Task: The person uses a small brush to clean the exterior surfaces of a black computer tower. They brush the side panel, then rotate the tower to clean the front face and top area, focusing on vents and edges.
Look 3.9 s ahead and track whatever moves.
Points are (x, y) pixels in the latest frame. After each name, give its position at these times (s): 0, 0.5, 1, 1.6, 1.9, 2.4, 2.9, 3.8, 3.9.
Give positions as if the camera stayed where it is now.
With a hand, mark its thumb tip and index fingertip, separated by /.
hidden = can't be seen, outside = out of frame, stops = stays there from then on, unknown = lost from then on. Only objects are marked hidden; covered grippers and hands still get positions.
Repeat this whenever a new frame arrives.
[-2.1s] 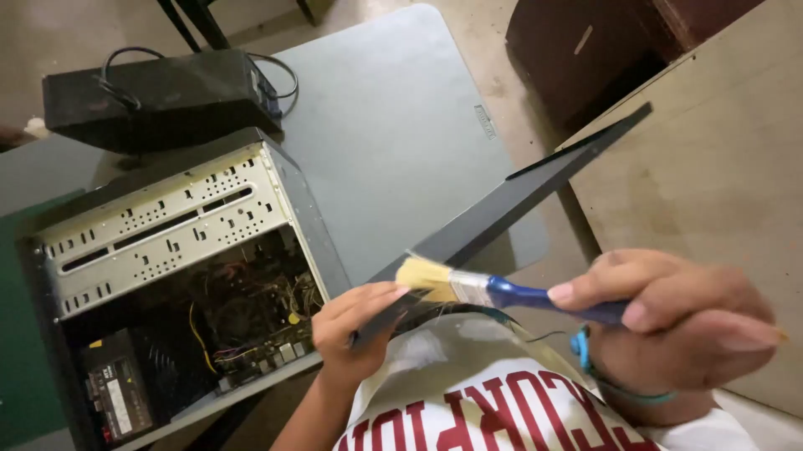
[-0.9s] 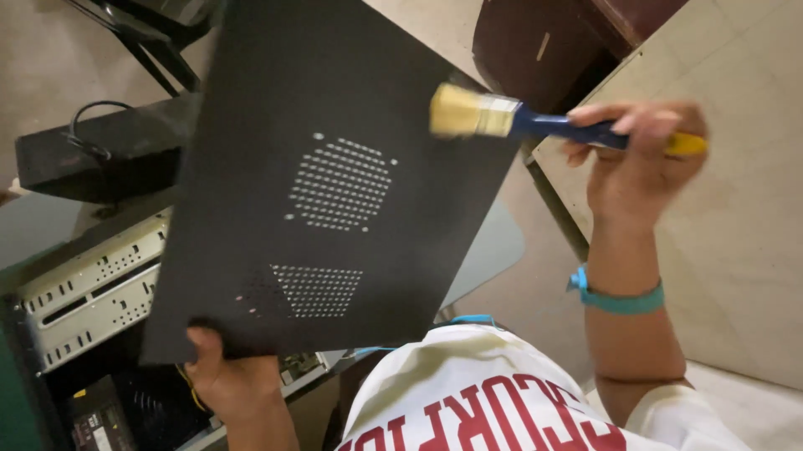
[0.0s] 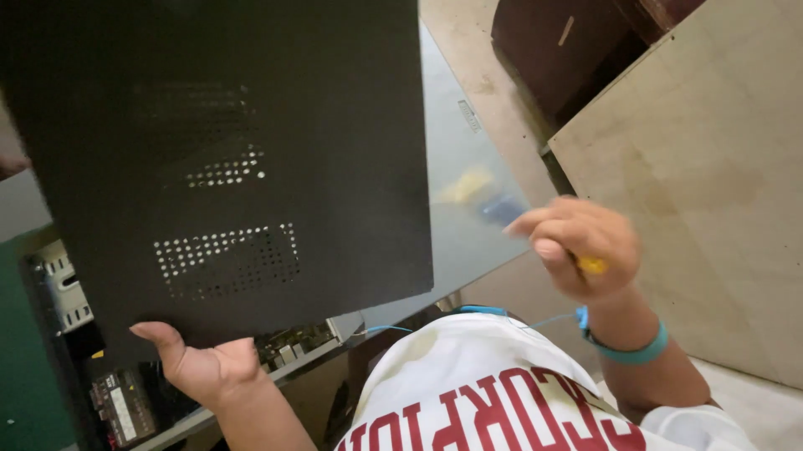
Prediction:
small paintbrush with blue and yellow handle: (514, 215) (501, 193) (432, 270) (477, 222) (508, 170) (399, 163) (393, 247) (355, 226) (355, 222)
black vented side panel: (232, 144) (226, 150) (186, 151) (287, 140) (315, 161) (235, 278) (200, 322) (205, 295) (208, 292)
left hand: (141, 321)/(150, 278) (133, 320)/(152, 280) (101, 330)/(120, 288) (175, 307)/(193, 261) (216, 380)/(219, 329) (196, 394)/(208, 384) (209, 444)/(219, 418) (271, 386)/(273, 389) (270, 386)/(278, 389)
right hand: (547, 243)/(538, 249) (515, 199)/(504, 204) (497, 286)/(483, 302) (472, 185)/(466, 182) (493, 142)/(484, 151) (377, 158)/(372, 162) (339, 227)/(344, 231) (304, 215)/(310, 208) (302, 212)/(309, 205)

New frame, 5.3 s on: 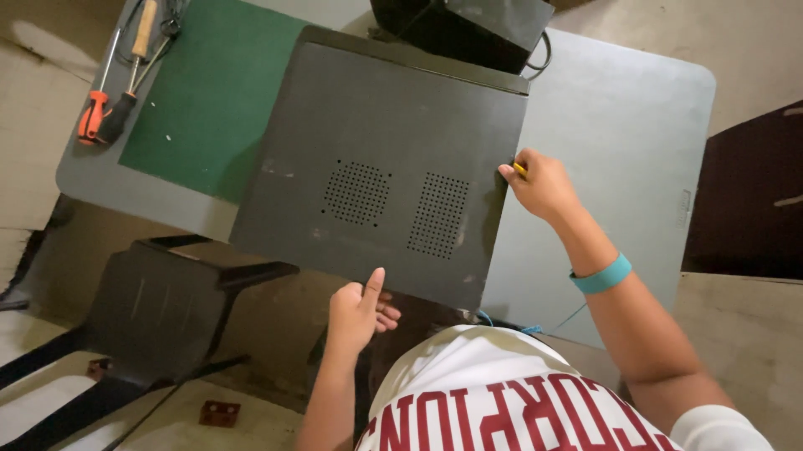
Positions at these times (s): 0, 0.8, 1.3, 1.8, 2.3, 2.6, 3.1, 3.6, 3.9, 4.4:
small paintbrush with blue and yellow handle: (521, 172) (497, 256) (501, 263) (496, 265) (500, 264) (501, 263) (494, 292) (492, 305) (490, 300) (505, 302)
left hand: (379, 268)/(387, 303) (283, 268)/(244, 171) (279, 270)/(250, 177) (283, 268)/(251, 183) (282, 267)/(253, 186) (283, 265)/(253, 186) (281, 262)/(253, 186) (280, 265)/(256, 191) stops
right hand: (505, 171)/(518, 175) (450, 271)/(498, 213) (471, 250)/(495, 215) (479, 243)/(486, 223) (479, 240)/(488, 223) (481, 240)/(483, 227) (443, 306)/(498, 232) (442, 308)/(488, 249) (445, 302)/(497, 246) (462, 306)/(508, 249)

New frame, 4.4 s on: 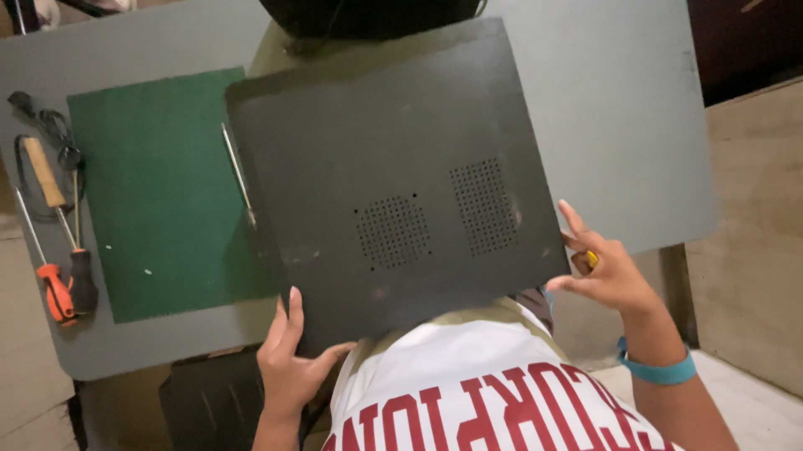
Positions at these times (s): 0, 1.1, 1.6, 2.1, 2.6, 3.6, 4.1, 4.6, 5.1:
small paintbrush with blue and yellow handle: (591, 259) (524, 251) (290, 335) (220, 253) (242, 126) (463, 39) (487, 120) (470, 210) (487, 200)
left hand: (350, 347)/(295, 294) (300, 291)/(269, 255) (331, 333)/(280, 283) (324, 332)/(273, 293) (306, 338)/(264, 297) (301, 309)/(272, 274) (289, 238)/(256, 221) (283, 238)/(256, 222) (276, 243)/(259, 221)
right hand: (550, 284)/(563, 205) (513, 222)/(511, 236) (316, 334)/(312, 331) (247, 266)/(269, 270) (235, 75)/(274, 107) (448, 5)/(458, 31) (495, 86)/(496, 121) (509, 192)/(506, 234) (478, 165)/(489, 214)

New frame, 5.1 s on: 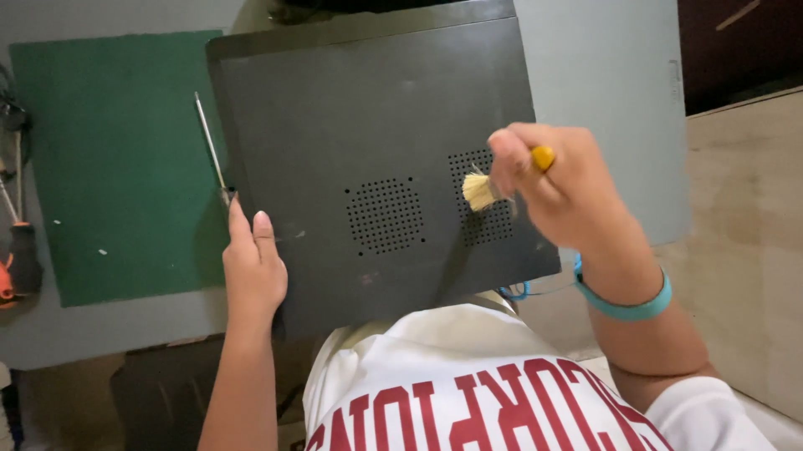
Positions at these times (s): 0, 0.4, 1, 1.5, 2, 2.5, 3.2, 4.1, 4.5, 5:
small paintbrush with blue and yellow handle: (504, 178) (518, 224) (548, 262) (543, 287) (577, 322) (603, 321) (586, 239) (585, 225) (568, 201) (535, 151)
left hand: (260, 219)/(240, 195) (261, 217)/(239, 193) (257, 216)/(229, 198) (255, 213)/(224, 200) (260, 210)/(225, 198) (265, 210)/(232, 189) (285, 213)/(231, 196) (363, 180)/(303, 172) (362, 184)/(300, 177) (362, 189)/(301, 181)
right hand: (501, 137)/(502, 194) (493, 190)/(498, 233) (588, 255)/(559, 277) (588, 307)/(570, 320) (615, 341)/(601, 331) (626, 353)/(620, 334) (639, 225)/(622, 222) (608, 194)/(593, 204) (580, 185)/(567, 183) (548, 138)/(536, 139)

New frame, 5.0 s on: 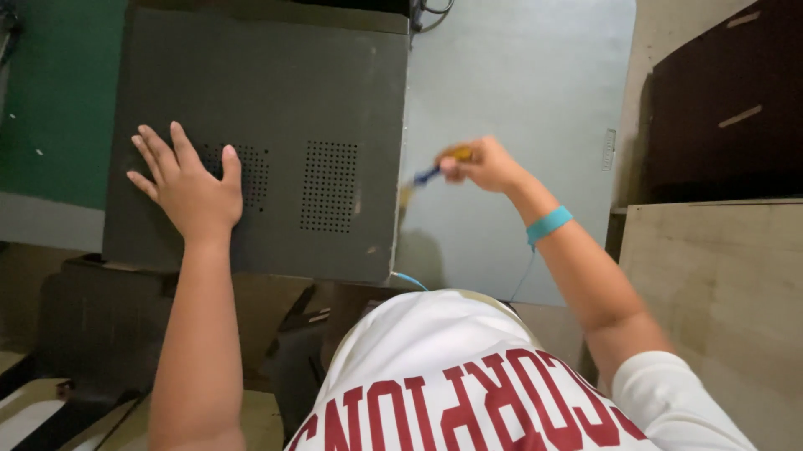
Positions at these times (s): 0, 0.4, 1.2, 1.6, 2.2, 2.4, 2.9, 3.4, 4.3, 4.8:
small paintbrush with blue and yellow handle: (432, 173) (446, 115) (458, 89) (462, 101) (450, 132) (453, 99) (429, 302) (359, 337) (242, 297) (438, 267)
black vented side panel: (262, 147) (262, 147) (262, 147) (262, 147) (262, 147) (262, 147) (262, 147) (262, 147) (262, 147) (279, 149)
black computer tower: (260, 139) (260, 139) (260, 139) (260, 139) (260, 139) (260, 139) (260, 139) (260, 139) (260, 139) (278, 141)
left hand: (226, 148)/(172, 124) (227, 148)/(173, 123) (229, 147)/(173, 123) (231, 147)/(176, 122) (231, 148)/(176, 123) (230, 148)/(176, 123) (230, 169)/(184, 128) (201, 171)/(185, 129) (190, 168)/(190, 135) (194, 97)/(160, 65)
right hand: (443, 164)/(438, 163) (456, 119)/(450, 115) (475, 90)/(465, 84) (475, 100)/(465, 91) (468, 124)/(456, 119) (462, 111)/(455, 101) (428, 299)/(439, 291) (348, 360)/(353, 352) (235, 315)/(236, 298) (410, 223)/(426, 215)

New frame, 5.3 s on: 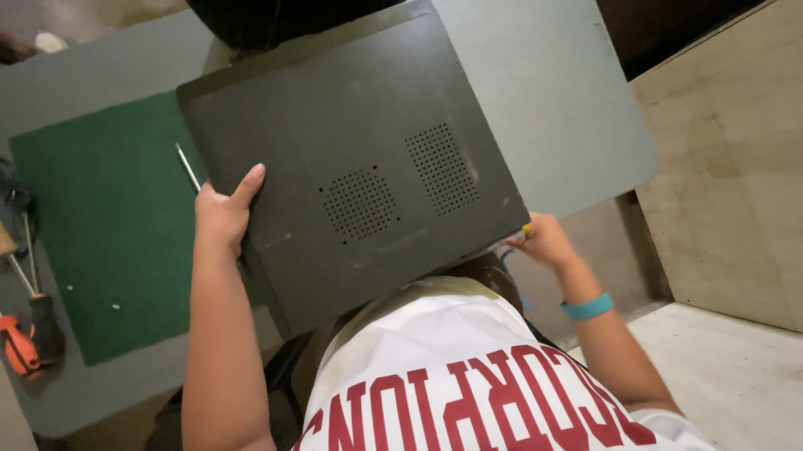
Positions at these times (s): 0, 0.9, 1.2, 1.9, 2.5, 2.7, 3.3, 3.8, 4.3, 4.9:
small paintbrush with blue and yellow handle: (532, 233) (550, 242) (549, 242) (579, 255) (541, 162) (522, 167) (559, 223) (550, 260) (538, 258) (532, 240)
black vented side panel: (359, 173) (359, 173) (359, 173) (359, 173) (359, 170) (364, 175) (370, 174) (371, 181) (375, 158) (398, 196)
black computer tower: (354, 167) (354, 167) (354, 167) (354, 167) (354, 163) (358, 168) (364, 167) (366, 174) (366, 140) (368, 147)
left hand: (258, 166)/(235, 176) (255, 169)/(233, 180) (259, 169)/(235, 178) (257, 166)/(234, 176) (243, 152)/(230, 168) (241, 139)/(228, 153) (233, 90)/(191, 81) (247, 102)/(199, 82) (218, 88)/(139, 31) (241, 212)/(120, 147)
right hand: (505, 240)/(512, 232) (507, 231)/(516, 234) (505, 236)/(513, 236) (538, 254)/(538, 249) (493, 130)/(496, 128) (464, 158)/(476, 149) (504, 206)/(509, 206) (508, 228)/(525, 234) (510, 250)/(504, 228) (502, 253)/(507, 237)

